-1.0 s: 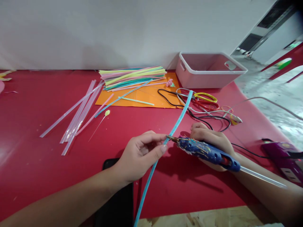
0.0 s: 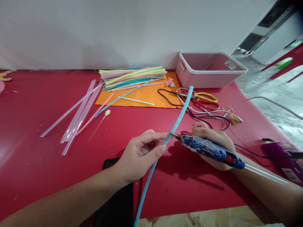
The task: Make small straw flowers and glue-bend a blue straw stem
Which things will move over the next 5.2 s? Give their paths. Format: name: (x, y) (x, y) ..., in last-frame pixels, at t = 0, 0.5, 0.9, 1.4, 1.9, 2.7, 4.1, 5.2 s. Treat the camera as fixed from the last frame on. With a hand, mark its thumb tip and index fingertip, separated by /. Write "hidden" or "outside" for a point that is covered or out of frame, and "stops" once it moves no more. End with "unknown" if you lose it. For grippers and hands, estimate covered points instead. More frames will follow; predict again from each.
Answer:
long blue straw: (161, 149) (161, 150) (161, 150) (161, 150) (160, 151) (151, 153) (173, 160) (171, 157)
blue hot glue gun: (208, 149) (210, 149) (211, 148) (212, 147) (213, 147) (217, 134) (178, 134) (178, 134)
left hand: (167, 148)/(172, 136) (167, 148)/(173, 136) (166, 148)/(173, 135) (166, 148)/(175, 139) (166, 148)/(175, 139) (156, 140)/(155, 127) (171, 164)/(167, 162) (170, 163)/(164, 158)
right hand: (197, 151)/(195, 146) (197, 152)/(196, 147) (197, 150)/(195, 146) (198, 148)/(198, 146) (197, 145)/(199, 145) (197, 137)/(206, 133) (193, 139)/(194, 139) (219, 112)/(220, 115)

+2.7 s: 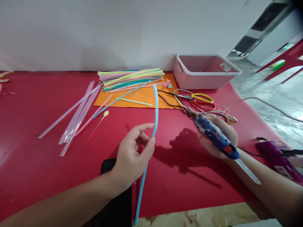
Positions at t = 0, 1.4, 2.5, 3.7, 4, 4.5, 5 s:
long blue straw: (149, 153) (170, 160) (169, 156) (156, 146) (158, 144) stops
blue hot glue gun: (213, 134) (175, 134) (175, 134) (224, 139) (201, 153) (195, 155) (197, 153)
left hand: (154, 140)/(153, 127) (169, 163)/(165, 161) (167, 162)/(162, 157) (161, 140)/(154, 135) (163, 142)/(152, 139) (163, 142)/(147, 141) (162, 141)/(146, 140)
right hand: (194, 137)/(202, 133) (189, 139)/(190, 138) (214, 113)/(215, 116) (200, 139)/(206, 135) (193, 152)/(189, 146) stops

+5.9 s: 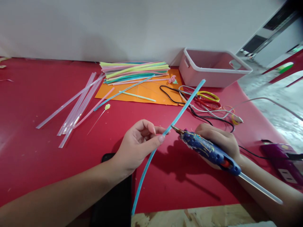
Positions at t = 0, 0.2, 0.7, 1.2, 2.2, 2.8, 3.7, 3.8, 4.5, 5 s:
long blue straw: (161, 139) (160, 140) (161, 139) (159, 142) (157, 149) (160, 153) (163, 151) (164, 151) (161, 151) (167, 155)
blue hot glue gun: (207, 149) (201, 150) (202, 149) (204, 148) (215, 141) (211, 150) (213, 152) (213, 151) (204, 147) (213, 144)
left hand: (164, 137)/(152, 135) (164, 137)/(152, 136) (164, 139)/(153, 135) (165, 140)/(155, 134) (163, 133)/(153, 128) (167, 136)/(160, 129) (167, 138)/(155, 120) (168, 138)/(154, 118) (166, 137)/(156, 119) (173, 147)/(162, 125)
right hand: (196, 147)/(193, 143) (197, 155)/(190, 143) (194, 148)/(191, 142) (194, 146)/(192, 142) (195, 140)/(201, 139) (197, 151)/(197, 145) (198, 151)/(197, 147) (198, 151)/(196, 146) (195, 150)/(191, 142) unknown

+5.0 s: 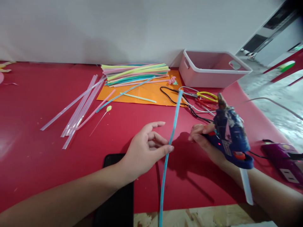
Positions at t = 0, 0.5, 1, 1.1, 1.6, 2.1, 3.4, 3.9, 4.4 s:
long blue straw: (168, 155) (171, 163) (172, 160) (171, 159) (168, 160) (156, 144) stops
blue hot glue gun: (211, 144) (222, 139) (216, 133) (215, 133) (215, 136) (202, 144) (192, 151) stops
left hand: (174, 147)/(163, 126) (178, 156)/(173, 133) (178, 153)/(171, 136) (177, 153)/(171, 137) (173, 153)/(166, 143) (163, 133)/(149, 131) (159, 137)/(143, 136) stops

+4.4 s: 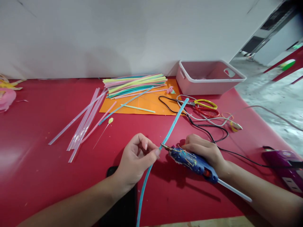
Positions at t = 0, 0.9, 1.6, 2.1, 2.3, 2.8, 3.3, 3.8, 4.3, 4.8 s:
blue hot glue gun: (191, 162) (192, 161) (191, 162) (192, 160) (191, 158) (191, 158) (192, 158) (193, 157) stops
left hand: (159, 150)/(144, 150) (161, 150)/(144, 150) (160, 151)/(146, 153) (162, 151)/(146, 153) (161, 149)/(148, 151) (160, 148)/(149, 148) (161, 149)/(148, 146) stops
right hand: (186, 161)/(180, 154) (187, 158)/(182, 153) (188, 162)/(181, 154) (187, 157)/(182, 152) (187, 156)/(182, 152) (188, 155)/(182, 152) (187, 154)/(182, 151) stops

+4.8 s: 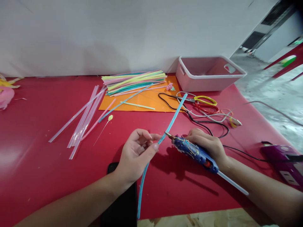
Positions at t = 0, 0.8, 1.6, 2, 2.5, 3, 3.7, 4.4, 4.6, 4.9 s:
long blue straw: (154, 149) (153, 151) (153, 153) (152, 154) (152, 155) (151, 156) (155, 149) stops
blue hot glue gun: (193, 151) (194, 150) (194, 150) (194, 148) (194, 147) (196, 142) (193, 152) (190, 155) stops
left hand: (160, 145)/(149, 141) (159, 145)/(150, 138) (158, 145)/(152, 137) (158, 145)/(153, 137) (157, 146)/(153, 137) (158, 146)/(153, 135) (161, 144)/(153, 134) (160, 144)/(152, 132) (161, 143)/(151, 136) (160, 143)/(151, 136)
right hand: (188, 148)/(183, 146) (188, 147)/(183, 146) (189, 148)/(184, 144) (188, 145)/(185, 144) (188, 142)/(187, 143) (187, 141)/(190, 142) (188, 149)/(183, 146) stops

